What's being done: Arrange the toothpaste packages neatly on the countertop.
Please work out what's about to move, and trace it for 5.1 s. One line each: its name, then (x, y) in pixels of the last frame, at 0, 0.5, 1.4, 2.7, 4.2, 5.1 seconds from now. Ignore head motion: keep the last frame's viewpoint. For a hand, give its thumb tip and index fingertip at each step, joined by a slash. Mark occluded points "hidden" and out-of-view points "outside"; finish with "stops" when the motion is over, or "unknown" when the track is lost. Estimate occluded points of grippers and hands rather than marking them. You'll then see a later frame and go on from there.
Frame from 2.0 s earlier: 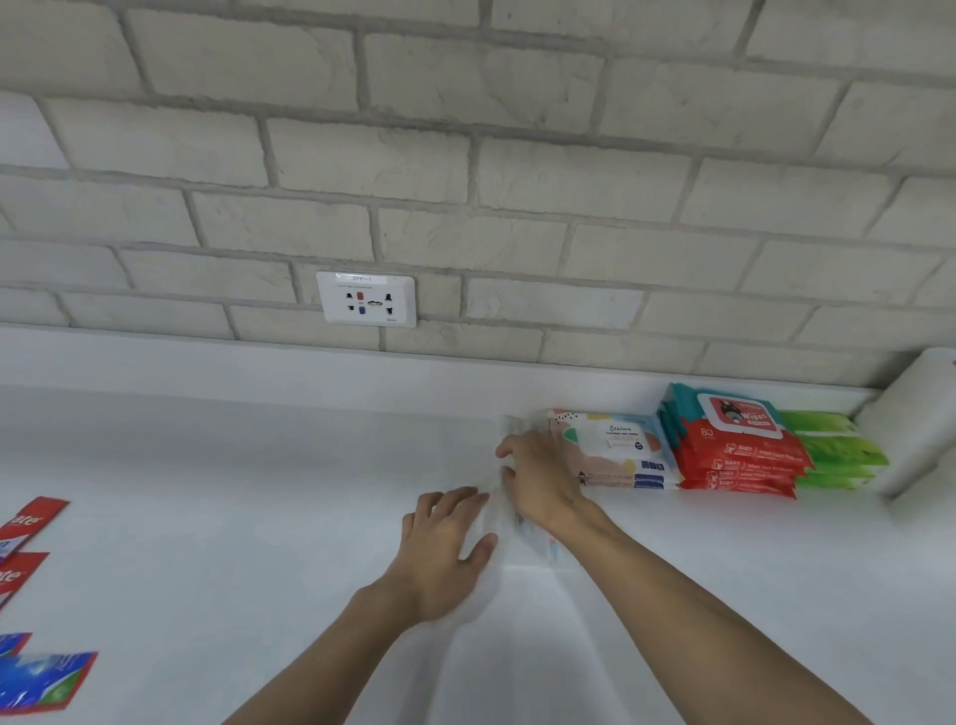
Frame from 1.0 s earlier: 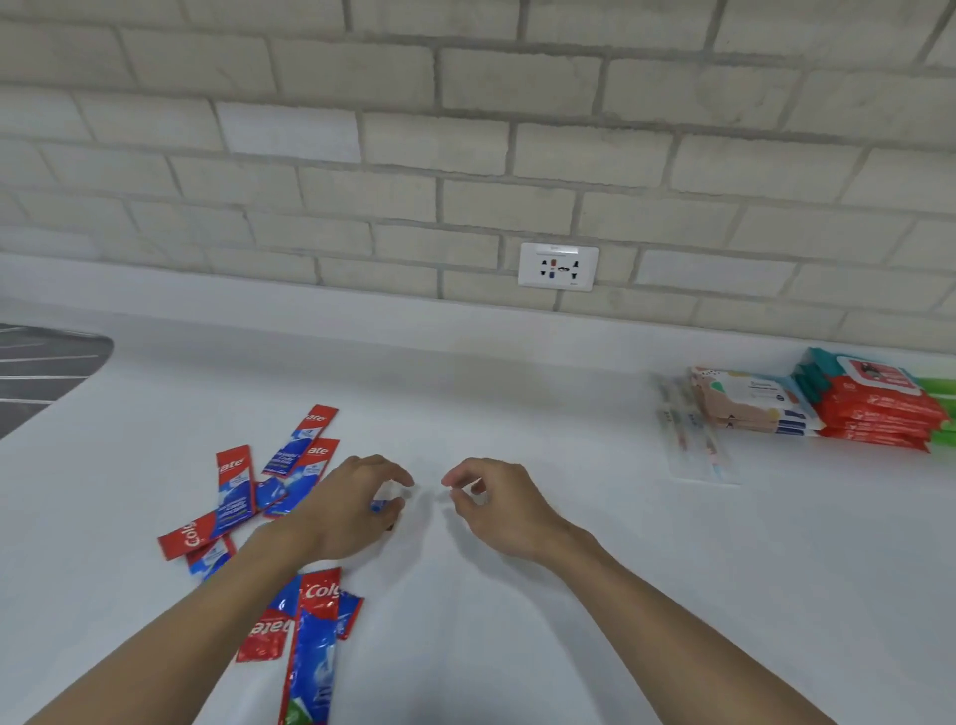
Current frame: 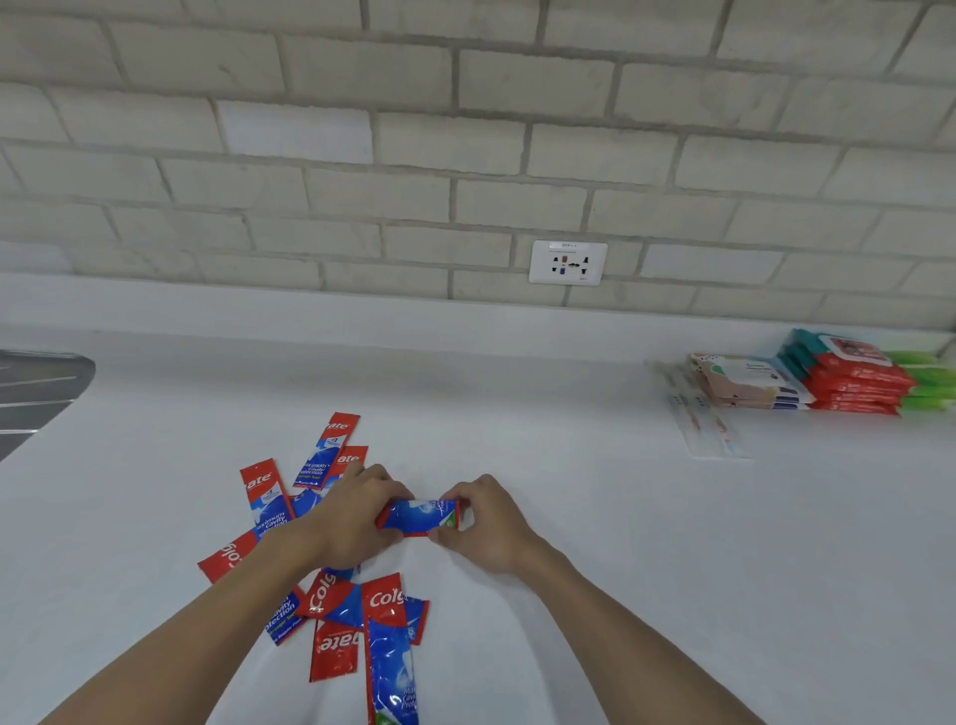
red and blue Colgate toothpaste sachet: (418, 517) (426, 508) (589, 393) (605, 367) stops
red and blue Colgate toothpaste sachet: (326, 450) (326, 450) (326, 450) (326, 450) (326, 450) (357, 419)
left hand: (411, 520)/(420, 486) (415, 512)/(417, 502) (561, 390)/(555, 373) (591, 364)/(591, 364) (398, 419)/(396, 411) (360, 424)/(347, 416)
right hand: (431, 528)/(435, 503) (446, 507)/(448, 504) (618, 396)/(628, 394) (631, 373)/(621, 373) (439, 431)/(431, 428) (418, 480)/(410, 461)

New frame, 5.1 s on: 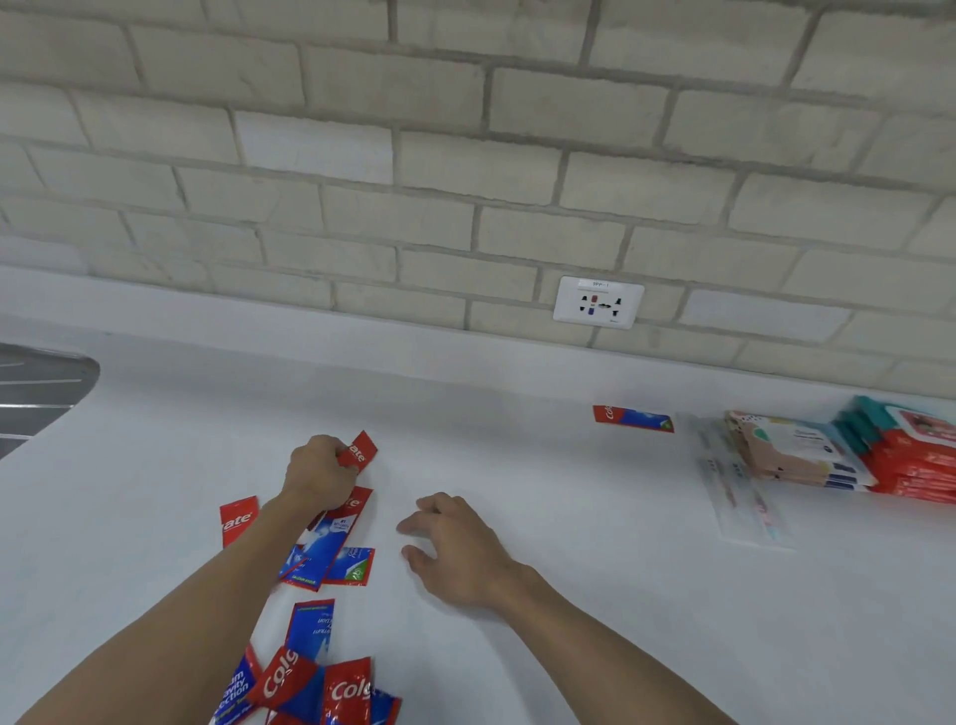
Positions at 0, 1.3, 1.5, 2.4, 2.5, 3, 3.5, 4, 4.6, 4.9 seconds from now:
red and blue Colgate toothpaste sachet: (353, 456) (577, 456) (610, 456) (633, 440) stops
red and blue Colgate toothpaste sachet: (329, 537) (329, 537) (329, 537) (329, 537) (329, 537) (329, 537) (329, 537) (329, 537) (354, 505) (366, 506)
left hand: (354, 464)/(342, 452) (542, 444)/(537, 447) (576, 444)/(563, 441) (608, 429)/(607, 428) (610, 426)/(609, 426) (613, 425)/(611, 421) (595, 433)/(592, 425) (506, 491)/(511, 489) (363, 525)/(340, 493) (378, 522)/(350, 489)
right hand: (406, 542)/(401, 516) (613, 469)/(618, 466) (648, 462)/(657, 453) (665, 445)/(657, 444) (662, 440)/(656, 439) (659, 437)/(656, 434) (647, 446)/(641, 436) (571, 505)/(559, 495) (437, 618)/(435, 574) (443, 626)/(436, 580)

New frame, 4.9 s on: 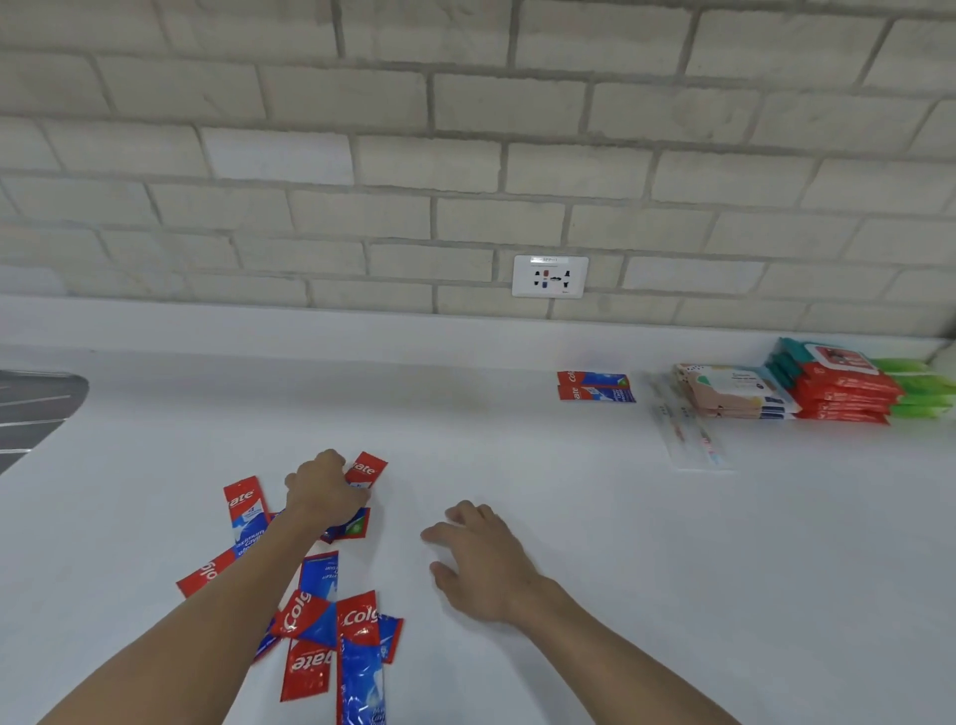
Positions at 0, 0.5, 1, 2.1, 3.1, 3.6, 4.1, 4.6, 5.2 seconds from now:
red and blue Colgate toothpaste sachet: (358, 478) (400, 472) (488, 448) (594, 423) (598, 409) stops
left hand: (370, 486)/(343, 461) (411, 450)/(399, 442) (491, 426)/(486, 425) (573, 421)/(562, 406) (578, 403)/(577, 400) (569, 408)/(562, 400) (512, 451)/(515, 445) (374, 522)/(384, 512) (376, 599)/(382, 571)
right hand: (436, 558)/(427, 525) (441, 546)/(440, 516) (504, 472)/(508, 468) (641, 424)/(633, 417) (612, 415)/(611, 401) (607, 414)/(604, 399) (558, 454)/(548, 442) (402, 567)/(398, 549) (344, 654)/(377, 600)

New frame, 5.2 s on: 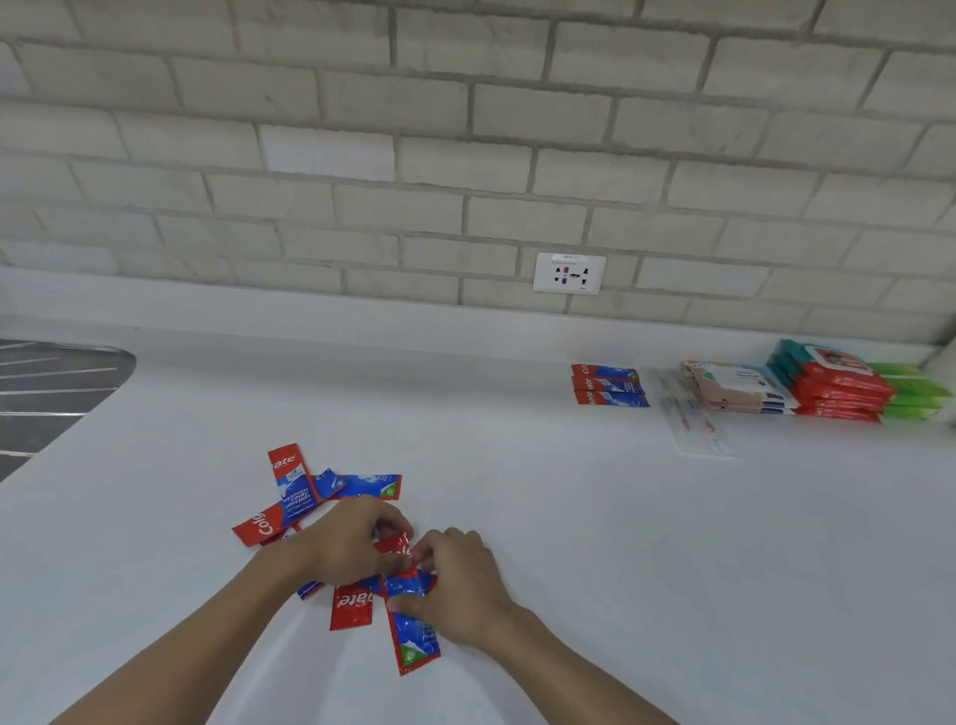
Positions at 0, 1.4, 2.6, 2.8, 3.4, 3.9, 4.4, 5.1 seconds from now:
red and blue Colgate toothpaste sachet: (408, 610) (602, 424) (612, 410) stops
Colgate toothpaste sachet with yellow label: (367, 584) (367, 584) (367, 584) (367, 584) (367, 584) (367, 584) (395, 572) (456, 579)
left hand: (414, 548)/(417, 527) (567, 418)/(560, 409) (592, 404)/(583, 401) (591, 402)/(581, 399) (559, 421)/(562, 410) (458, 482)/(467, 471) (385, 562)/(391, 536) (437, 560)/(440, 551)
right hand: (387, 592)/(413, 551) (625, 428)/(638, 419) (632, 417)/(629, 402) (632, 418)/(631, 403) (605, 428)/(601, 416) (511, 483)/(503, 475) (406, 596)/(421, 549) (506, 563)/(503, 572)

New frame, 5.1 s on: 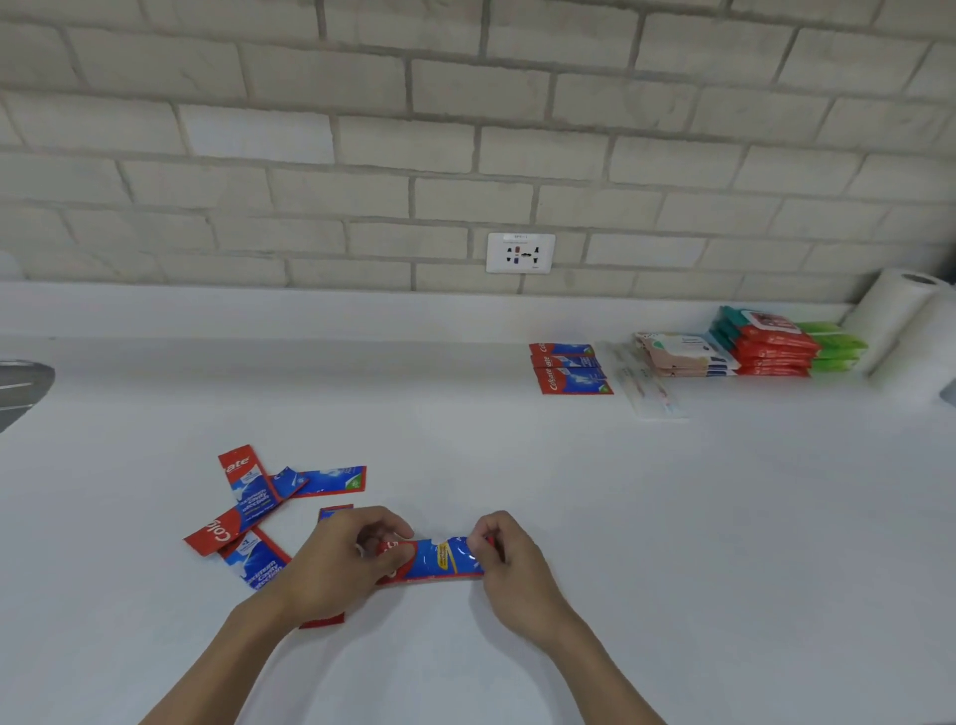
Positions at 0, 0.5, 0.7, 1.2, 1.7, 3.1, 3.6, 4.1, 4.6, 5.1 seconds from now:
Colgate toothpaste sachet with yellow label: (430, 559) (541, 501) (570, 473) (586, 414) (589, 407) stops
red and blue Colgate toothpaste sachet: (327, 481) (327, 481) (327, 481) (327, 481) (327, 481) (327, 481) (327, 481) (332, 481) (338, 481) (365, 469)
left hand: (410, 544)/(412, 535) (501, 508)/(497, 478) (526, 473)/(512, 447) (551, 415)/(543, 410) (554, 403)/(551, 406) (555, 388)/(546, 388) (514, 395)/(510, 384) (381, 427)/(381, 415) (344, 477)/(346, 442) (377, 460)/(380, 432)
right hand: (479, 539)/(476, 548) (581, 484)/(580, 488) (605, 469)/(611, 465) (618, 422)/(614, 416) (604, 420)/(598, 401) (594, 409)/(590, 390) (563, 415)/(554, 403) (432, 447)/(418, 446) (350, 482)/(359, 453) (374, 474)/(379, 454)

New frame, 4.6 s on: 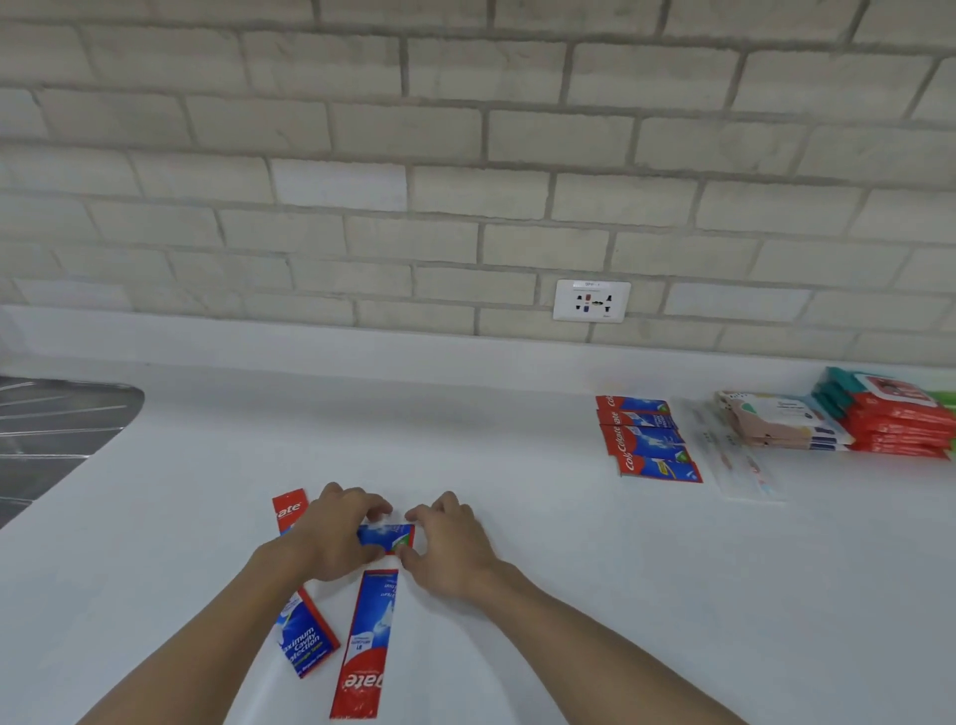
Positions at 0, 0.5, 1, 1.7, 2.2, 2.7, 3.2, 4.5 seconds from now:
red and blue Colgate toothpaste sachet: (384, 538) (412, 527) (413, 539) (430, 553) (477, 515) (563, 458) (651, 386) (642, 385)
Colgate toothpaste sachet with white text: (291, 511) (299, 520) (305, 525) stops
left hand: (390, 535)/(395, 495) (426, 520)/(431, 489) (419, 535)/(420, 493) (430, 551)/(428, 526) (461, 517)/(461, 519) (535, 452)/(539, 453) (613, 393)/(598, 386) (596, 387)/(582, 388)
right hand: (396, 544)/(408, 510) (421, 537)/(428, 512) (430, 546)/(436, 515) (448, 567)/(462, 541) (503, 515)/(501, 520) (597, 460)/(608, 473) (677, 394)/(690, 386) (651, 382)/(652, 390)

